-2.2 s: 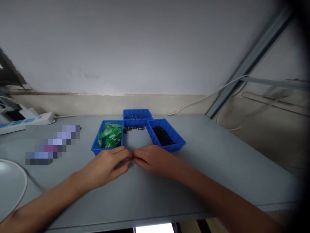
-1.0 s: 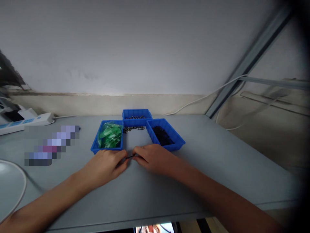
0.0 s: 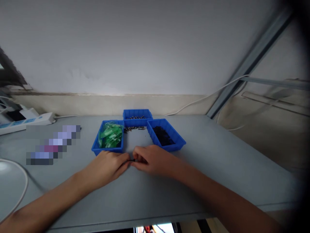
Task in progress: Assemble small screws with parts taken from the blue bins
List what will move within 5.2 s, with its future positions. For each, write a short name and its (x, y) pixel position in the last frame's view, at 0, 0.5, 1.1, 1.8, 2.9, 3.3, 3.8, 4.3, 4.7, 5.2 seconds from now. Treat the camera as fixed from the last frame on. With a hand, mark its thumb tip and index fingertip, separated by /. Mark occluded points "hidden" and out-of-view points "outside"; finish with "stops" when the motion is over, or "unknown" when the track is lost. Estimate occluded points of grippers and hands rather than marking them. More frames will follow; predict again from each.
left hand: (129, 163)/(125, 165) (129, 162)/(123, 164) (132, 166)/(131, 167) (128, 161)/(123, 165) (128, 160)/(126, 164) (128, 164)/(129, 166) (127, 163)/(126, 166) (129, 163)/(125, 165) (130, 166)/(134, 166) (127, 164)/(126, 167)

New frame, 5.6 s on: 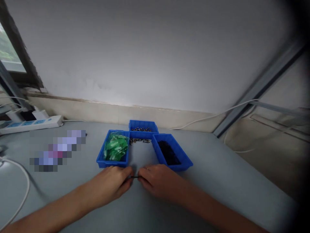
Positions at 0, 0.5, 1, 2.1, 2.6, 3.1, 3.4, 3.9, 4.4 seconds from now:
small black screw: (135, 177) (139, 177) (138, 179) (139, 177) (138, 178) (140, 180) (140, 179) (137, 180) (137, 180)
left hand: (131, 180)/(128, 182) (136, 185)/(139, 181) (134, 179)/(133, 180) (137, 182)/(137, 183) (135, 180)/(133, 182) (138, 184)/(136, 186) (138, 184)/(137, 184) (134, 182)/(128, 185) (134, 182)/(127, 184)
right hand: (142, 178)/(143, 181) (142, 178)/(139, 182) (143, 183)/(144, 186) (142, 180)/(142, 183) (142, 182)/(145, 183) (144, 185)/(144, 186) stops

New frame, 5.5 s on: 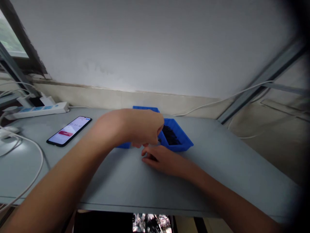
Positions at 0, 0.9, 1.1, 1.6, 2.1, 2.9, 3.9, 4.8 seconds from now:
left hand: (146, 141)/(144, 146) (137, 159)/(131, 162) (137, 159)/(131, 163) (135, 159)/(130, 162) (138, 156)/(132, 158) (139, 159)/(133, 162) (142, 162)/(139, 166) (134, 158)/(133, 160)
right hand: (145, 159)/(142, 158) (143, 161)/(146, 162) (143, 158)/(147, 162) (143, 161)/(146, 162) (142, 158)/(145, 162) (141, 160)/(146, 163) (141, 163)/(144, 166) (143, 159)/(146, 159)

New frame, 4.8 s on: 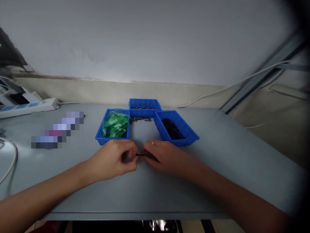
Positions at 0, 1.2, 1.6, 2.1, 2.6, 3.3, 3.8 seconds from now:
left hand: (132, 159)/(131, 160) (136, 158)/(131, 161) (136, 160)/(132, 161) (135, 157)/(130, 159) (140, 163)/(139, 161) (133, 162)/(132, 163) (134, 160)/(132, 161)

